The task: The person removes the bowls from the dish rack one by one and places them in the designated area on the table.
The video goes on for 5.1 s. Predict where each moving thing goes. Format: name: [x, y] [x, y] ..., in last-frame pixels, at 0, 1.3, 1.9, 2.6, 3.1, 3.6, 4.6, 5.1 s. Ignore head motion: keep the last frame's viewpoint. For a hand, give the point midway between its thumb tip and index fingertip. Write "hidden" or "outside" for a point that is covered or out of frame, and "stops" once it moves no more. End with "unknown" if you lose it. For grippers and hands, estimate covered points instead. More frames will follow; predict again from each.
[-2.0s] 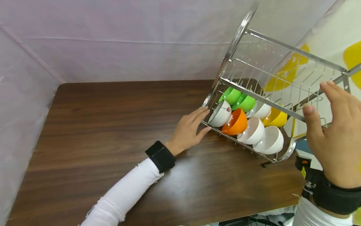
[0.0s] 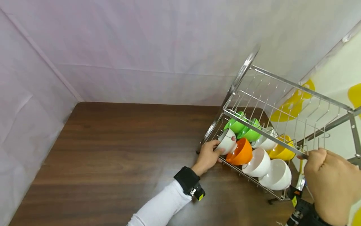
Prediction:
white bowl with flower pattern: [226, 142] [227, 142] [224, 151] [187, 140] [184, 133] [185, 128] stops
left hand: [223, 147] [222, 143] [216, 154] [184, 150] [183, 142] [184, 137] [185, 138] [192, 138]

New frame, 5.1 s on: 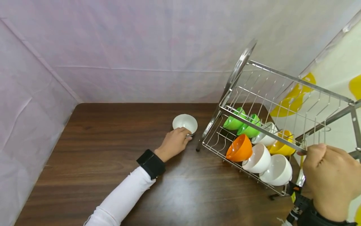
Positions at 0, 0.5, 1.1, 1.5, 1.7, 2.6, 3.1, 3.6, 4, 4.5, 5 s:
orange bowl: [239, 148] [239, 148] [242, 147] [242, 147] [242, 147] [244, 148] [233, 151] [202, 136] [186, 121] stops
left hand: [191, 136] [232, 150] [239, 152] [240, 154] [239, 153] [238, 152] [226, 158] [199, 149] [185, 133] stops
right hand: [320, 156] [318, 153] [320, 152] [318, 149] [320, 153] [316, 148] [315, 149] [317, 149] [318, 151] stops

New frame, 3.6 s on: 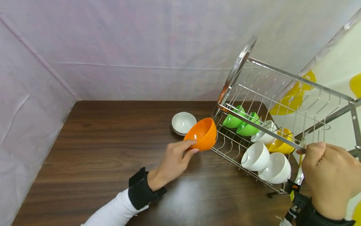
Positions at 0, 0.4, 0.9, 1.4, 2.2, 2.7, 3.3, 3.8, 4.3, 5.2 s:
orange bowl: [201, 134] [186, 119] [186, 121] [185, 121] stops
plain white bowl: [256, 156] [256, 156] [256, 156] [256, 156] [256, 156] [256, 156] [258, 156] [257, 156] [259, 158] [233, 162]
left hand: [198, 147] [184, 131] [181, 130] [181, 131] [190, 134] [225, 148] [254, 162] [257, 165] [254, 162] [225, 173]

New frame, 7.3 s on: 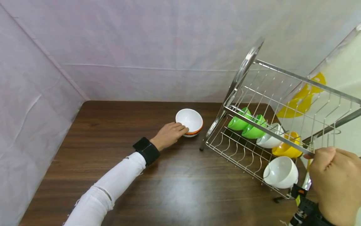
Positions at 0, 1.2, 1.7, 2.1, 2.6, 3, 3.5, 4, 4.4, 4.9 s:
plain white bowl: [281, 173] [281, 173] [281, 173] [282, 172] [281, 172] [284, 173] [276, 167] [265, 165] [246, 164] [215, 140]
left hand: [182, 131] [238, 156] [271, 170] [281, 181] [278, 184] [278, 180] [267, 169] [254, 170] [235, 169] [208, 151]
right hand: [320, 152] [321, 152] [325, 154] [326, 158] [326, 158] [328, 159] [327, 157] [325, 159] [321, 152] [320, 151]

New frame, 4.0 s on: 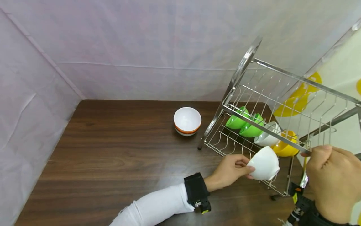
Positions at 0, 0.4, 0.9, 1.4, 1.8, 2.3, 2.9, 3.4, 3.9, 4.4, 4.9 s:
plain white bowl: [263, 164] [245, 163] [213, 140] [185, 116] stops
left hand: [252, 168] [234, 168] [206, 150] [184, 128] [183, 126] [183, 130] [204, 132] [232, 134] [235, 126] [235, 121] [236, 121]
right hand: [322, 157] [318, 151] [316, 149] [317, 150] [322, 158] [323, 158] [321, 158] [322, 156] stops

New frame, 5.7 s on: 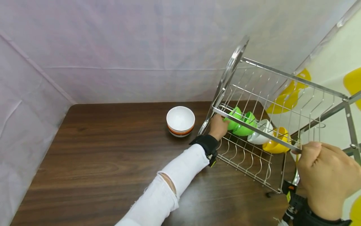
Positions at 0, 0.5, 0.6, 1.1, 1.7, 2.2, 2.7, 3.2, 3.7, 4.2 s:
green bowl: [234, 119] [234, 119] [233, 121] [227, 131] [210, 154] [184, 155] [178, 152] [180, 152] [178, 151] [176, 145]
left hand: [226, 118] [227, 119] [226, 121] [220, 133] [198, 163] [173, 165] [166, 162] [166, 161] [169, 163] [198, 160]

